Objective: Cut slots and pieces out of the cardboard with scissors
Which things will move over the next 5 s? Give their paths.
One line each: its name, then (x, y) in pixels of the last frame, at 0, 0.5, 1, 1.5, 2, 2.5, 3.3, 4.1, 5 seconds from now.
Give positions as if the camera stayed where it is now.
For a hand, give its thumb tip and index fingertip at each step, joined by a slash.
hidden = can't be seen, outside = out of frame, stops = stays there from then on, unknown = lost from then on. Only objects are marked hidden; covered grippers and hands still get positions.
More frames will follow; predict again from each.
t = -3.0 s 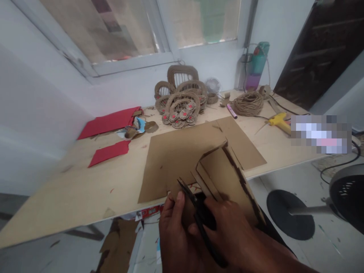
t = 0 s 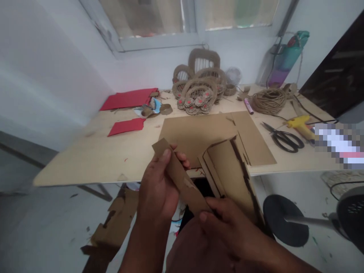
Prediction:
narrow cardboard strip: (183, 180) (188, 171) (186, 173) (178, 172) (158, 181) (162, 157) (188, 182) (179, 165) (182, 152)
left hand: (172, 151)/(175, 150) (183, 198)/(183, 191) (190, 200)/(191, 206) (195, 193)/(200, 190) unknown
right hand: (199, 216)/(200, 228) (203, 206)/(203, 223) (202, 209)/(207, 222) (194, 214)/(191, 234) (187, 234)/(179, 240) (195, 224)/(185, 226) (220, 232)/(216, 236) (218, 204)/(215, 195) (212, 190)/(208, 196)

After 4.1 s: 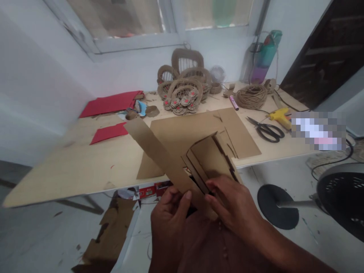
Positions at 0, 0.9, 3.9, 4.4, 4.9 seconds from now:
narrow cardboard strip: (168, 165) (170, 152) (93, 156) stops
folded slotted cardboard: (212, 165) (212, 165) hidden (194, 150) (209, 163)
left hand: (191, 192)/(190, 188) (195, 194)/(195, 190) (120, 101)/(120, 101) (177, 164)/(169, 148) (183, 159)/(177, 152)
right hand: (207, 198)/(205, 190) (201, 185)/(198, 191) unknown

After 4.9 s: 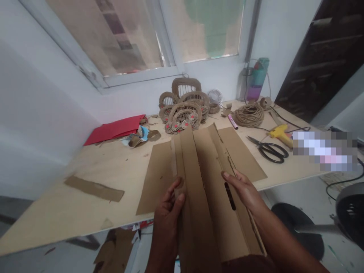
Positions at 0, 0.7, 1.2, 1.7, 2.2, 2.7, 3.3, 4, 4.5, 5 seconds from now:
folded slotted cardboard: (213, 196) (213, 189) (213, 193) (212, 190) (212, 191) (212, 192) (217, 184) (215, 181) (212, 178) (210, 183)
left hand: (186, 192)/(179, 180) (201, 197)/(190, 176) (175, 190)/(173, 183) (183, 194)/(183, 177) (184, 193)/(186, 174) (186, 193)/(188, 175) (203, 206)/(208, 186) (213, 211)/(202, 184) unknown

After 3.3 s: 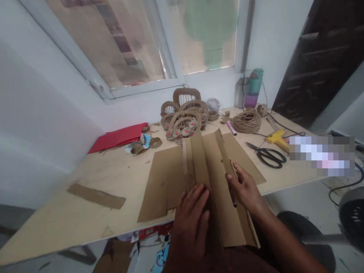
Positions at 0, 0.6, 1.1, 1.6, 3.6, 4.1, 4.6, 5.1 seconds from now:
black scissors: (266, 155) (266, 155) (266, 155) (266, 155) (235, 250) (228, 242) (220, 233) (220, 235)
folded slotted cardboard: (216, 190) (215, 187) (212, 183) (210, 188) (193, 170) (192, 172) stops
left hand: (202, 211)/(207, 191) (212, 216)/(201, 189) unknown
right hand: (228, 173)/(226, 162) (227, 173)/(226, 161) (220, 171)/(217, 160) (219, 165)/(214, 165) (238, 243)/(220, 237) (229, 229)/(208, 236) (221, 221)/(205, 226) (222, 222)/(206, 232)

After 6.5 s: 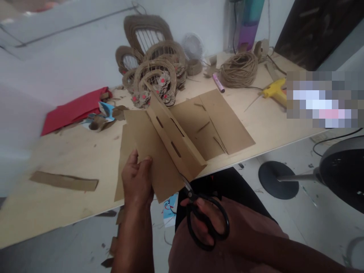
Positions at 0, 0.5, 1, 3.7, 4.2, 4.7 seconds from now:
black scissors: (200, 209) (205, 219) (209, 219) hidden (279, 210) (232, 191)
folded slotted cardboard: (164, 146) (162, 152) (165, 158) (194, 172) (181, 174) (179, 174)
left hand: (153, 158)/(149, 144) (154, 165)/(146, 149) (158, 169)/(148, 155) (173, 170)/(156, 153) (157, 162)/(133, 144) (154, 186)/(143, 167)
right hand: (201, 191)/(182, 211) (202, 204)/(187, 215) (206, 208)/(197, 233) unknown

